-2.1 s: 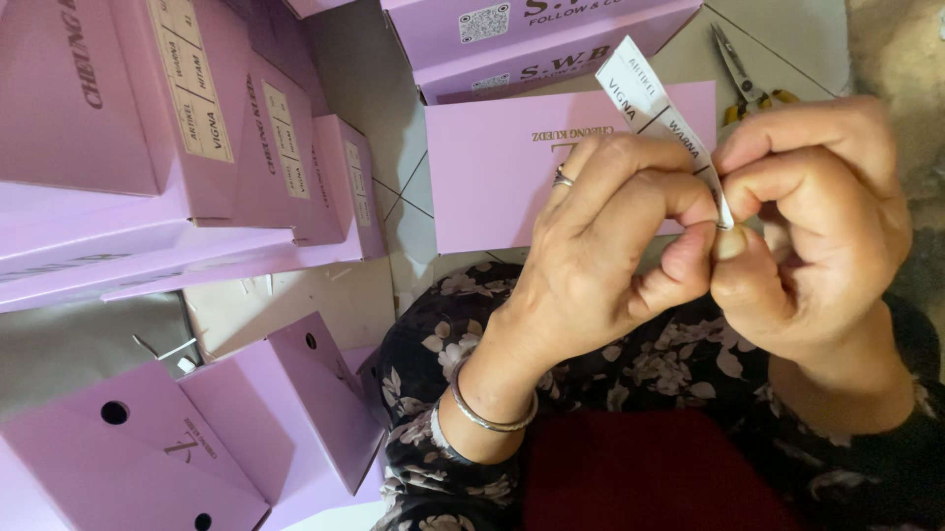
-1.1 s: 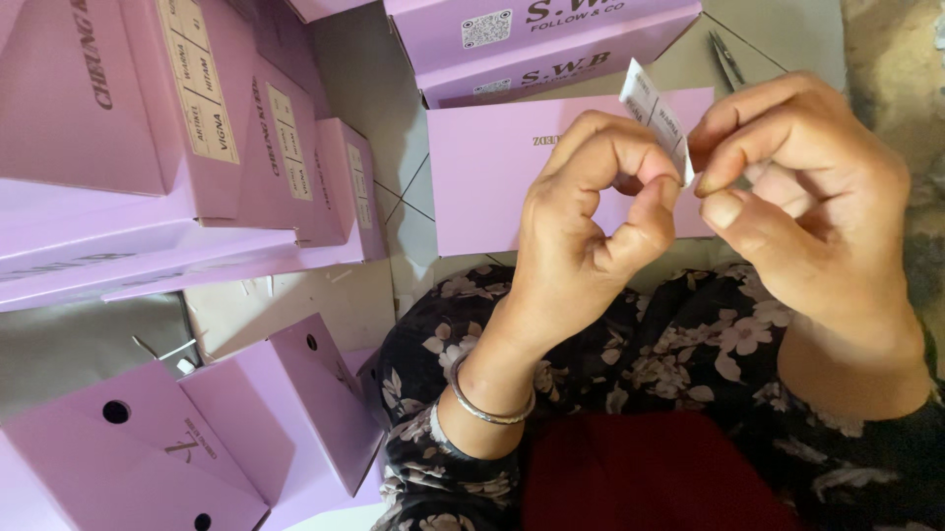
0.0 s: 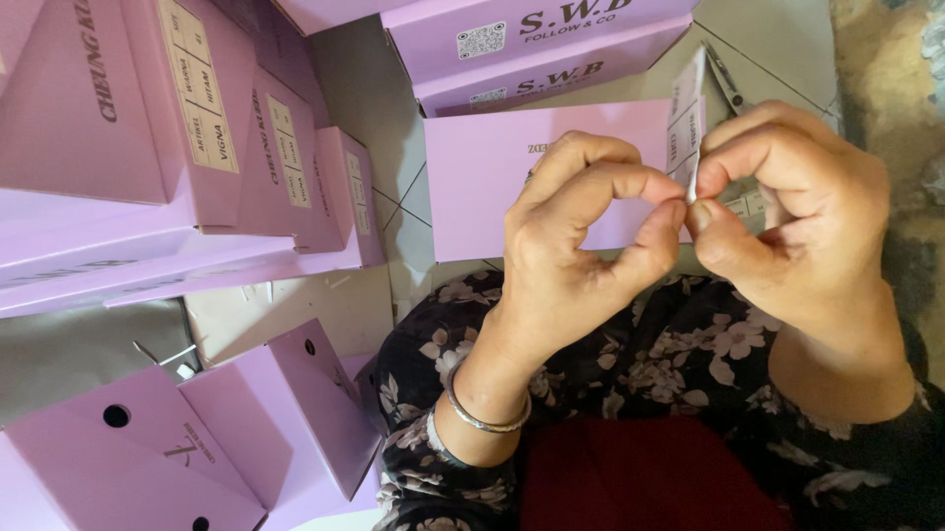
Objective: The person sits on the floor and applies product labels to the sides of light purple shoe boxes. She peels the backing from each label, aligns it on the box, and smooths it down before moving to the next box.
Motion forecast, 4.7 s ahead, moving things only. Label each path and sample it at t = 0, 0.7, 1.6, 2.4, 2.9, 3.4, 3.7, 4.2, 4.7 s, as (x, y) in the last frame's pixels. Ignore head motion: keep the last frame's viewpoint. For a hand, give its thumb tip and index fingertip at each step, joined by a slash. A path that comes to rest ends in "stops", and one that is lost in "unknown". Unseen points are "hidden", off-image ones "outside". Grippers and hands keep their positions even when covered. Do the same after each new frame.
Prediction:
white printed product label: (687, 125) (677, 159) (657, 145) (639, 138) (644, 134) (637, 140) (635, 135) (647, 137) (666, 187)
left hand: (672, 208)/(659, 198) (660, 211)/(646, 209) (663, 218)/(655, 216) (674, 233)/(657, 216) (658, 215)/(645, 205) (654, 227)/(645, 213) (661, 230)/(645, 213) (655, 221)/(642, 211) (632, 209)/(634, 223)
right hand: (694, 196)/(700, 184) (686, 205)/(694, 190) (687, 217)/(691, 199) (686, 225)/(692, 208) (672, 217)/(680, 195) (679, 227)/(680, 211) (670, 225)/(677, 211) (683, 222)/(684, 209) (693, 198)/(693, 180)

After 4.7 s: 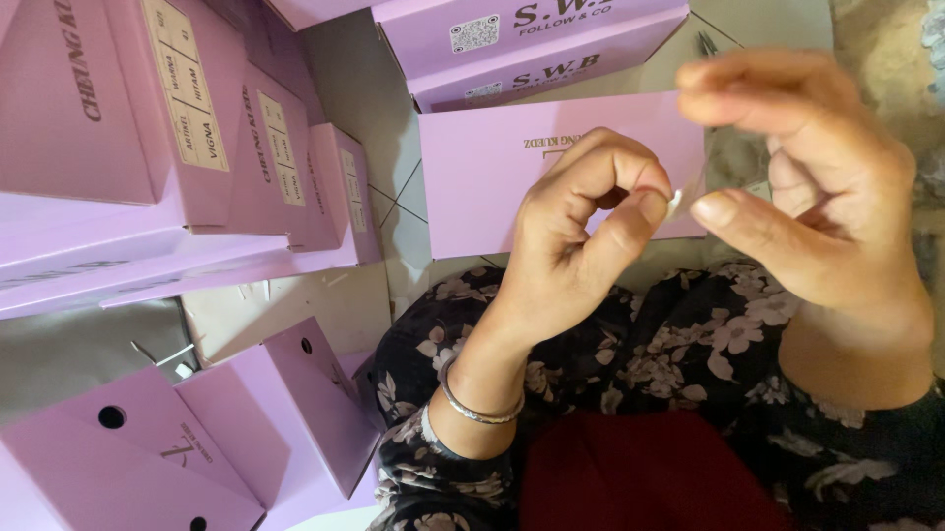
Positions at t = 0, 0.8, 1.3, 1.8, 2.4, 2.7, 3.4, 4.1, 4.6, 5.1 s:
white printed product label: (685, 177) (660, 197) (679, 234) (670, 177) (664, 194) (684, 157) (697, 220) stops
left hand: (651, 201)/(652, 215) (660, 182)/(644, 192) (652, 179)/(642, 189) (646, 174)/(635, 176) (657, 182)/(644, 184) (653, 173)/(648, 174) (651, 223)/(655, 226) (660, 236)/(652, 240) (653, 225)/(656, 231) (664, 232)/(656, 237)
right hand: (713, 189)/(713, 169) (677, 187)/(692, 174) (683, 181)/(695, 179) (695, 168)/(700, 157) (680, 188)/(693, 175) (710, 158)/(699, 117) (693, 222)/(667, 137) (684, 230)/(657, 147) stops

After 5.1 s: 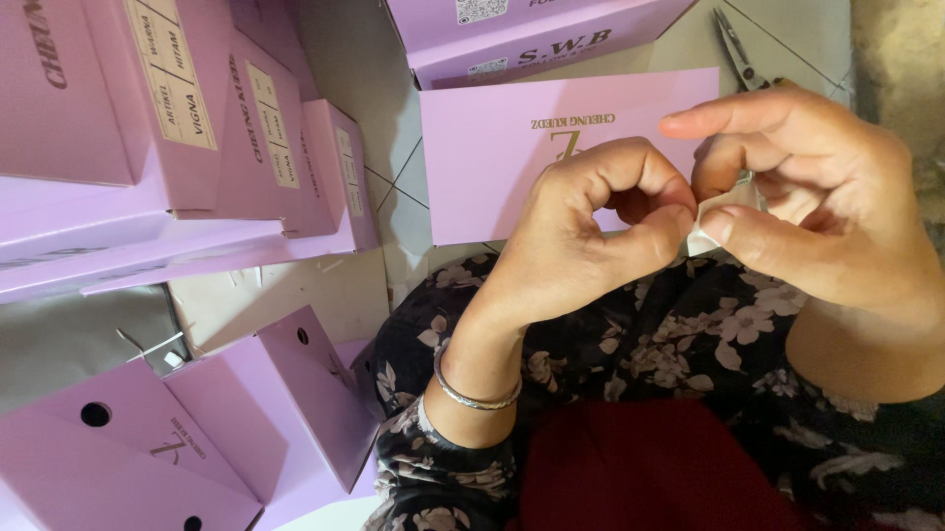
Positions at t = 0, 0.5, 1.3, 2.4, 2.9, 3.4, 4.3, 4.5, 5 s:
white printed product label: (723, 209) (723, 208) (721, 157) (720, 126) (709, 124) (682, 118) (706, 114) (700, 115) (666, 117)
left hand: (683, 220)/(674, 225) (680, 215)/(677, 222) (663, 190)/(651, 199) (706, 213)/(685, 211) (688, 209)/(681, 211) (683, 208)/(680, 213) (712, 209)/(695, 198) (702, 201)/(680, 200) (688, 198)/(672, 193)
right hand: (707, 215)/(681, 128) (710, 211)/(684, 124) (708, 174)/(763, 98) (702, 205)/(731, 189) (709, 197)/(726, 180) (703, 183)/(711, 182) (715, 182)/(724, 165) (719, 197)/(740, 174) (691, 188)/(708, 175)

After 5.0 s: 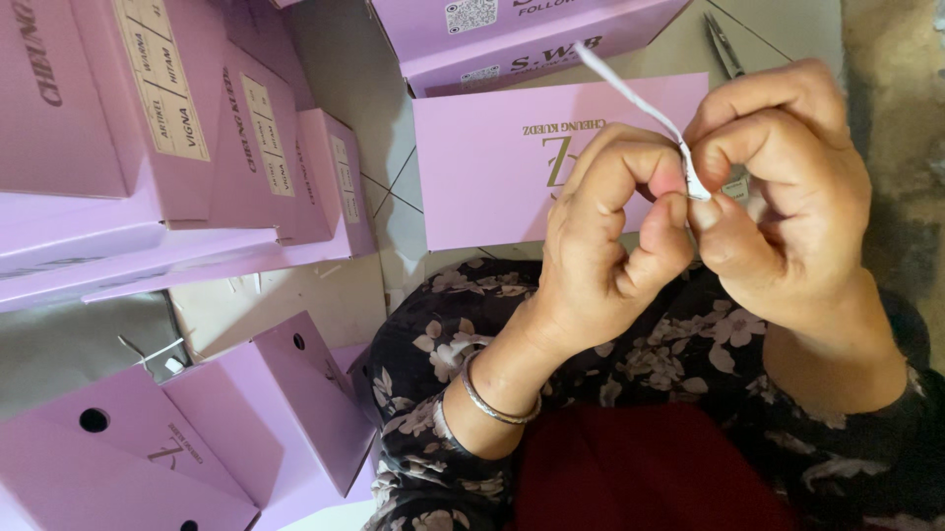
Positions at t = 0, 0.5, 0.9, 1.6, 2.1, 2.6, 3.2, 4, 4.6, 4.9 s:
white printed product label: (660, 118) (649, 139) (646, 134) (684, 149) (693, 169) (692, 204) (689, 154) (687, 152) (680, 134) (671, 123)
left hand: (683, 200)/(667, 194) (670, 199)/(668, 203) (664, 192)/(663, 203) (656, 192)/(656, 202) (630, 164)/(631, 175) (652, 201)/(647, 208) (656, 190)/(636, 196) (679, 198)/(658, 193) (667, 199)/(651, 194) (664, 202)/(652, 192)
right hand: (687, 189)/(704, 176) (691, 187)/(702, 182) (680, 183)/(692, 174) (700, 164)/(704, 153) (714, 157)/(703, 146) (709, 174)/(693, 166) (704, 187)/(720, 162) (678, 192)/(708, 185) (678, 185)/(704, 181) (666, 189)/(701, 187)

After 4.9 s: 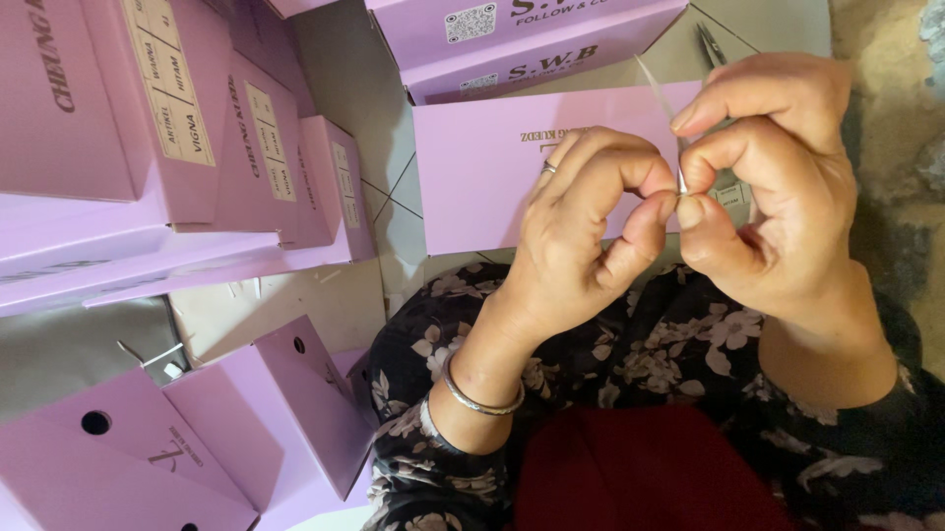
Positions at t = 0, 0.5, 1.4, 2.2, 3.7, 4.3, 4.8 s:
white printed product label: (672, 122) (666, 119) (659, 161) (644, 93) (591, 186) (619, 148) (631, 134)
left hand: (665, 201)/(653, 191) (670, 204)/(655, 187) (635, 177)/(633, 184) (639, 178)/(636, 148) (561, 201)/(567, 179) (559, 160)/(599, 135) (580, 138)/(616, 116)
right hand: (666, 188)/(701, 187) (669, 195)/(691, 189) (693, 170)/(694, 167) (653, 163)/(674, 144) (903, 40)/(875, 47) (754, 93)/(657, 141) (672, 135)/(664, 151)

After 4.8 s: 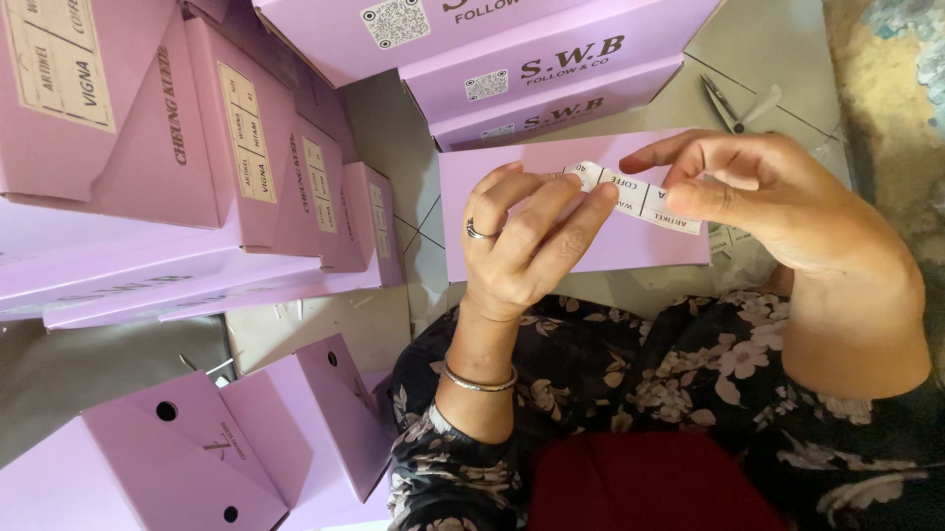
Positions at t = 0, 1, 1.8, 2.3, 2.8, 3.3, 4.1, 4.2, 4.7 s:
white printed product label: (635, 198) (643, 198) (690, 205) (665, 180) (776, 92) outside outside outside outside
light purple shoe box: (576, 204) (576, 204) (576, 204) (576, 204) (576, 204) (536, 132) outside outside outside
left hand: (589, 202)/(615, 187) (588, 197)/(565, 192) (642, 196)/(644, 179) (612, 168)/(605, 144) (494, 112)/(446, 69) (596, 211)/(656, 73) (498, 70)/outside (486, 27)/outside outside
right hand: (675, 197)/(671, 209) (708, 205)/(708, 214) (746, 217)/(760, 203) (733, 190)/(732, 176) (849, 115)/(846, 103) outside outside outside outside

